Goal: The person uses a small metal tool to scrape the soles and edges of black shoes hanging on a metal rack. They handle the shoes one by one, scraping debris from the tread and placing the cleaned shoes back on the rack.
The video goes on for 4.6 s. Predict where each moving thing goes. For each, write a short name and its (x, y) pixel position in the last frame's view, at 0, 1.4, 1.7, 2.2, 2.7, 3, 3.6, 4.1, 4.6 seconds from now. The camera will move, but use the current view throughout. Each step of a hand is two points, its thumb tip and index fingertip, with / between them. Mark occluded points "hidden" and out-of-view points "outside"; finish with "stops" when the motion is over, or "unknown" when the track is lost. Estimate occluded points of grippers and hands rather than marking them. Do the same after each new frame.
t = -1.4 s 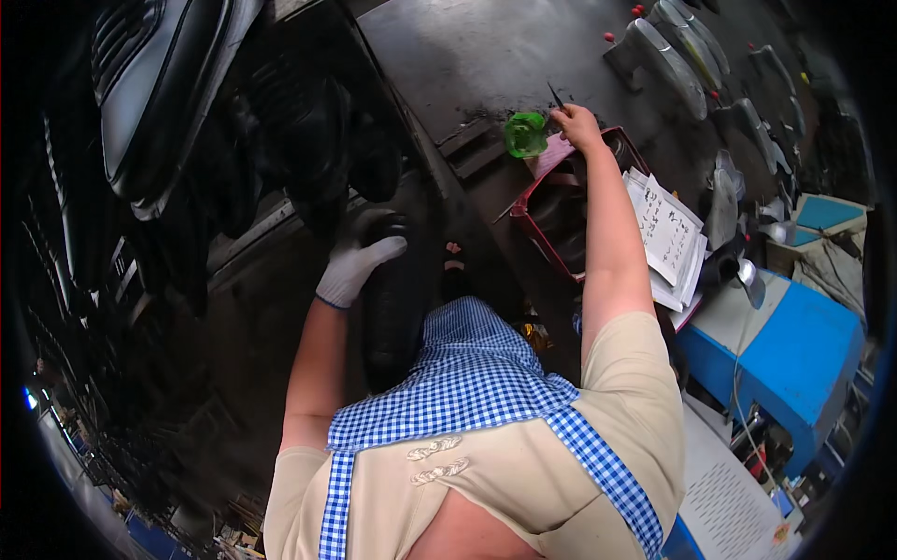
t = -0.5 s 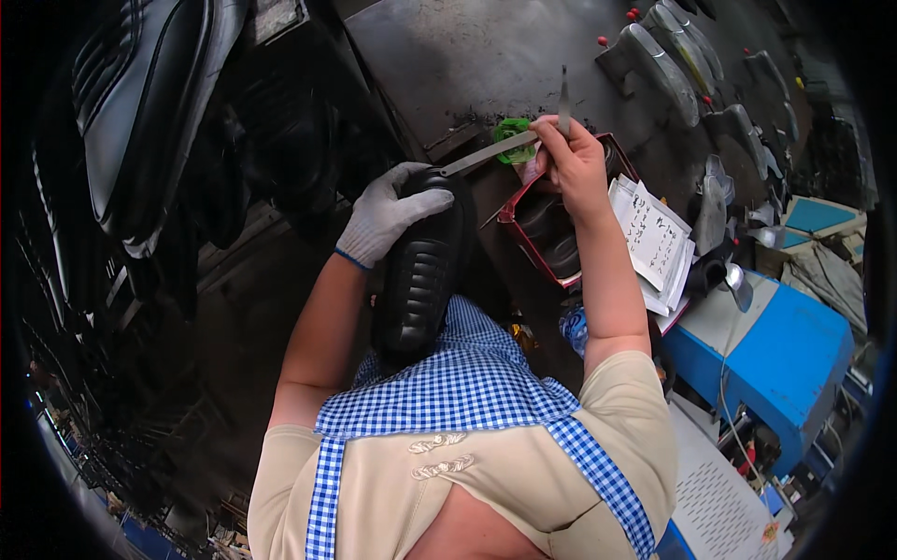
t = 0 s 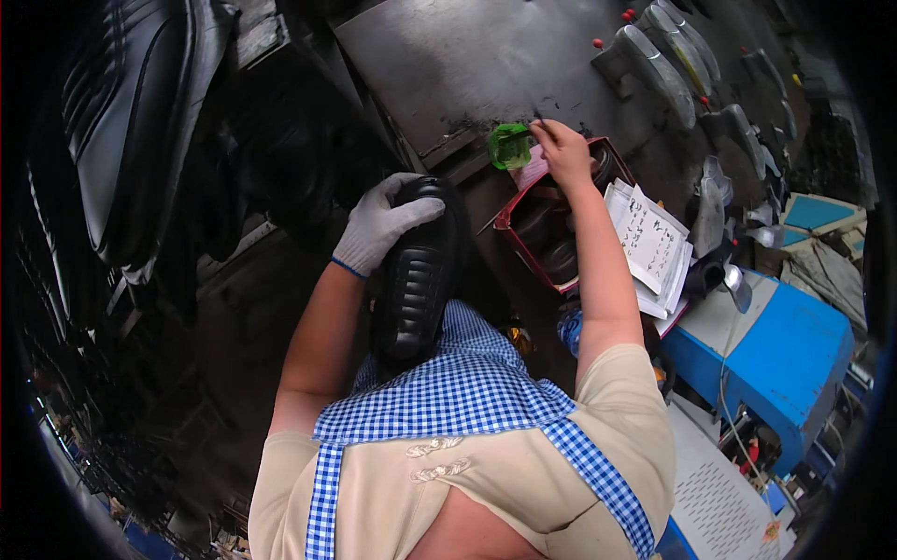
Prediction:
black sneaker: (418, 272) (429, 278) (425, 282) (367, 336) (311, 401) (293, 416) (282, 424) stops
small pointed metal tool: (541, 123) (546, 183) (559, 129) (462, 202) (298, 346) (264, 368) (243, 383) stops
left hand: (436, 204)/(429, 187) (447, 209)/(439, 191) (440, 217)/(431, 193) (366, 283)/(343, 237) (289, 369)/(267, 321) (263, 387)/(243, 345) (244, 400)/(231, 359) stops
right hand: (534, 128)/(532, 125) (526, 176)/(525, 173) (548, 135)/(549, 132) (461, 247)/(437, 214) (370, 359)/(309, 349) (311, 373)/(266, 372) (267, 392)/(248, 382) (264, 390)/(252, 372) (258, 391)/(250, 377)

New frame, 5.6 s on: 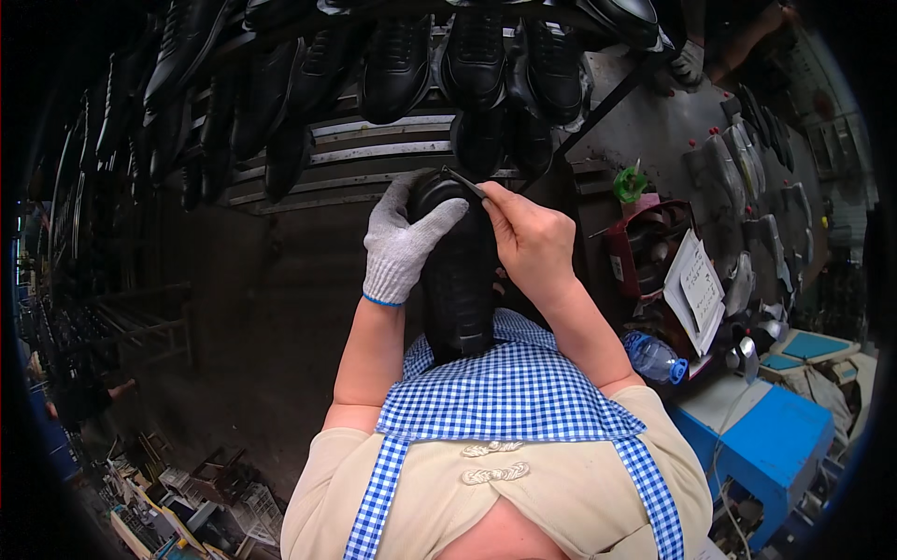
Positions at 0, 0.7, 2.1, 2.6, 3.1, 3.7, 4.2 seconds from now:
black sneaker: (455, 266) (456, 265) (475, 293) (477, 286) (474, 292) stops
small pointed metal tool: (468, 183) (476, 188) (503, 212) (536, 217) (533, 223) (518, 230) (534, 238)
left hand: (461, 206)/(438, 176) (463, 206)/(438, 176) (513, 250)/(503, 203) (515, 255)/(502, 202) (515, 263)/(496, 211) (519, 267)/(499, 218) (518, 273)/(501, 222)
right hand: (488, 202)/(486, 185) (488, 205)/(484, 188) (561, 218)/(536, 204) (585, 230)/(563, 219) (578, 230)/(555, 219) (566, 246)/(540, 231) (578, 255)/(552, 240)

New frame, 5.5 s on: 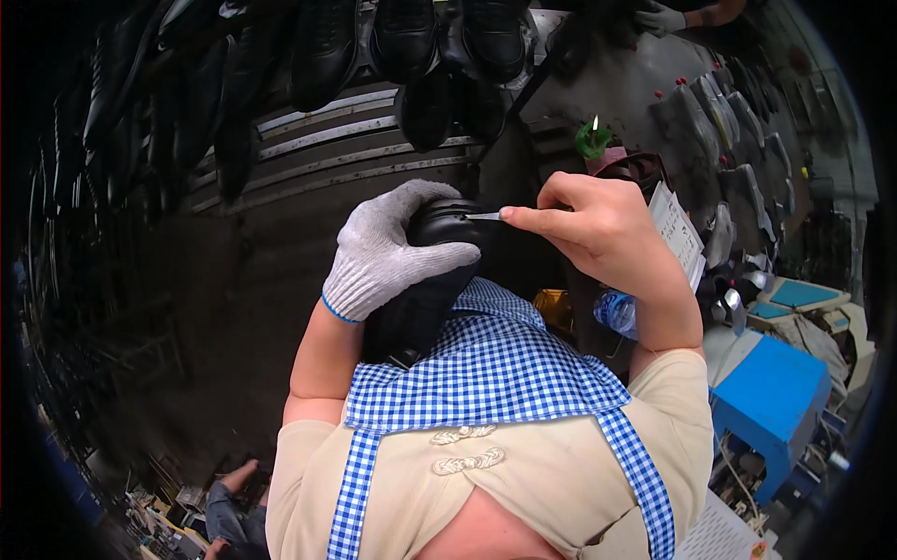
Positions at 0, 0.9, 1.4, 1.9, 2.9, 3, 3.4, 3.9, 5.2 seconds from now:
black sneaker: (425, 286) (430, 291) (428, 291) (430, 291) (345, 268) (311, 257) (330, 280) (326, 284) (210, 183)
small pointed metal tool: (488, 216) (481, 221) (492, 225) (479, 207) (441, 179) (428, 194) (327, 247) (303, 247) (328, 203)
left hand: (470, 257)/(449, 200) (479, 261)/(457, 207) (476, 263)/(455, 208) (476, 269)/(456, 212) (300, 241)/(285, 196) (231, 243)/(232, 219) (266, 313)/(286, 291) (289, 348)/(307, 328) (205, 198)/(212, 197)
right hand: (547, 225)/(514, 214) (545, 224)/(505, 219) (552, 233)/(522, 224) (538, 216)/(509, 207) (448, 238)/(437, 186) (433, 268)/(424, 197) (338, 328)/(315, 230) (317, 313)/(303, 244) (317, 220)/(323, 209)

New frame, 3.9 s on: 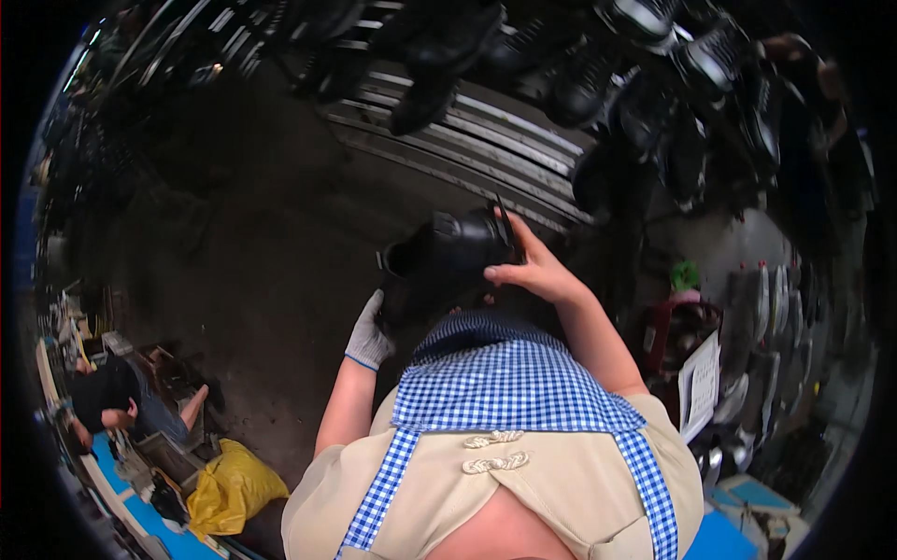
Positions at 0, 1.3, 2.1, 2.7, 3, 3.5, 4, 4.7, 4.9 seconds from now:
black sneaker: (446, 259) (366, 106) (449, 96) (449, 96) hidden hidden hidden hidden hidden
black sneaker: hidden outside outside (354, 207) (439, 206) (522, 244) (590, 281) (597, 294) (599, 295)
small pointed metal tool: (503, 216) (498, 197) hidden hidden hidden (595, 297) hidden hidden hidden
left hand: (380, 288)/(407, 282) (358, 114)/(362, 118) outside (360, 115)/(369, 104) (493, 123)/(495, 110) (609, 172)/(609, 178) (685, 247)/(675, 240) (685, 261)/(673, 252) (684, 261)/(673, 252)
right hand: (486, 272)/(492, 213) (484, 204)/(487, 199) (519, 226)/(515, 226) (546, 226)/(518, 220) (524, 241)/(509, 235) (587, 287)/(572, 287) (690, 268)/(690, 271) (700, 274)/(698, 274) (693, 274)/(690, 275)

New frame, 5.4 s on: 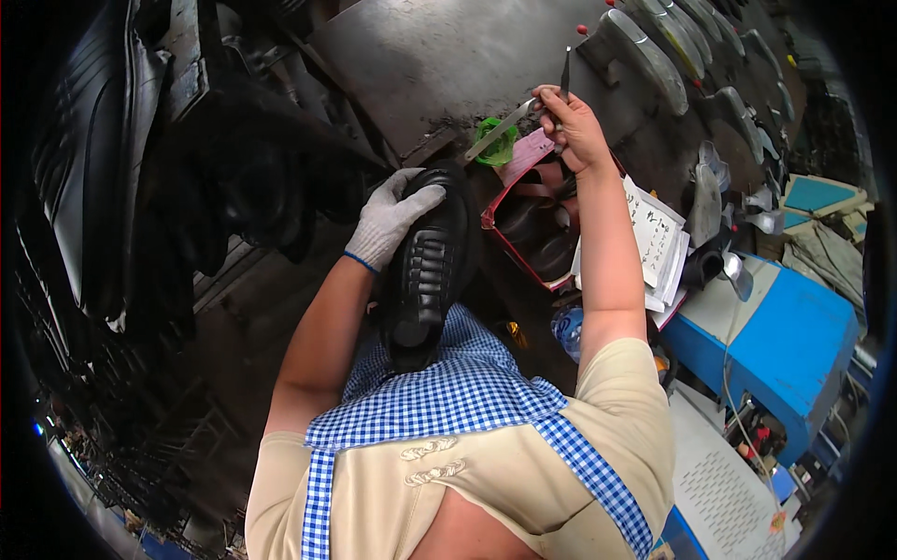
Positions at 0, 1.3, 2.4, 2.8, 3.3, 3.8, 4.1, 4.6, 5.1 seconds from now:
black sneaker: (428, 266) hidden (439, 256) (436, 258) (437, 259) (439, 261) (436, 262) (430, 270) (363, 347)
small pointed metal tool: (565, 77) hidden hidden hidden (540, 98) (550, 75) (543, 99) (533, 134) (375, 291)
flat metal strip: (499, 130) (505, 125) (502, 133) (516, 122) (509, 134) (491, 133) (488, 149) (510, 135) (494, 142)
right hand: (545, 93)/(534, 93) (519, 112)/(519, 109) (520, 133)/(515, 127) (534, 115)/(533, 111) (523, 105)/(520, 109) (529, 91)/(519, 93) (522, 136)/(513, 128) (527, 135)/(529, 126) (442, 311)/(395, 288)

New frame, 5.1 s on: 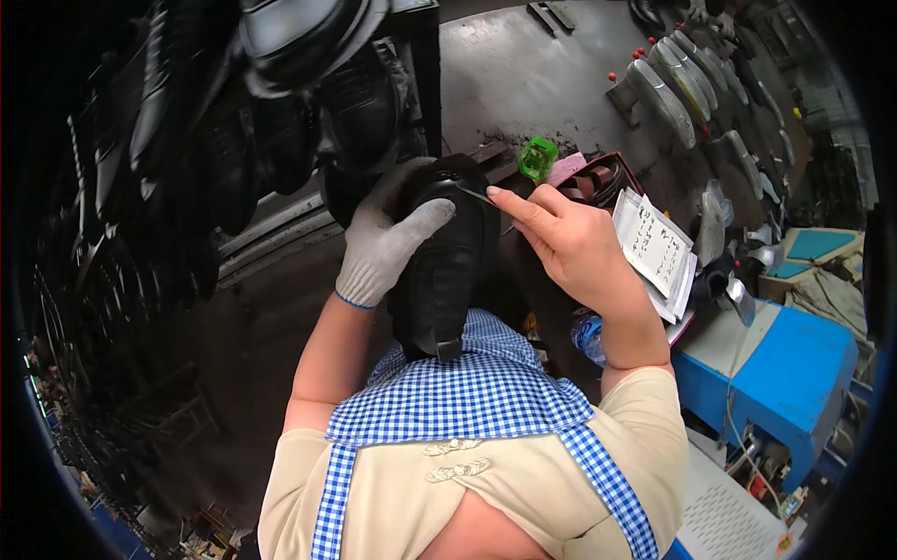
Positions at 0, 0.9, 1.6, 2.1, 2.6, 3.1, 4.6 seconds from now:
black sneaker: (444, 259) (382, 340) (384, 347) (391, 346) (395, 344) (321, 305) (263, 420)
small pointed metal tool: (478, 195) (406, 268) (414, 293) (416, 283) (449, 260) hidden hidden
left hand: (449, 207)/(432, 169) (378, 296)/(360, 241) (390, 307)/(373, 249) (402, 306)/(386, 247) (404, 302)/(390, 245) (230, 271)/(257, 245) (278, 424)/(259, 411)
right hand: (526, 222)/(499, 188) (455, 304)/(420, 271) (490, 328)/(440, 303) (495, 321)/(441, 290) (480, 295)/(466, 267) (408, 374)/(409, 279) (273, 376)/(267, 375)

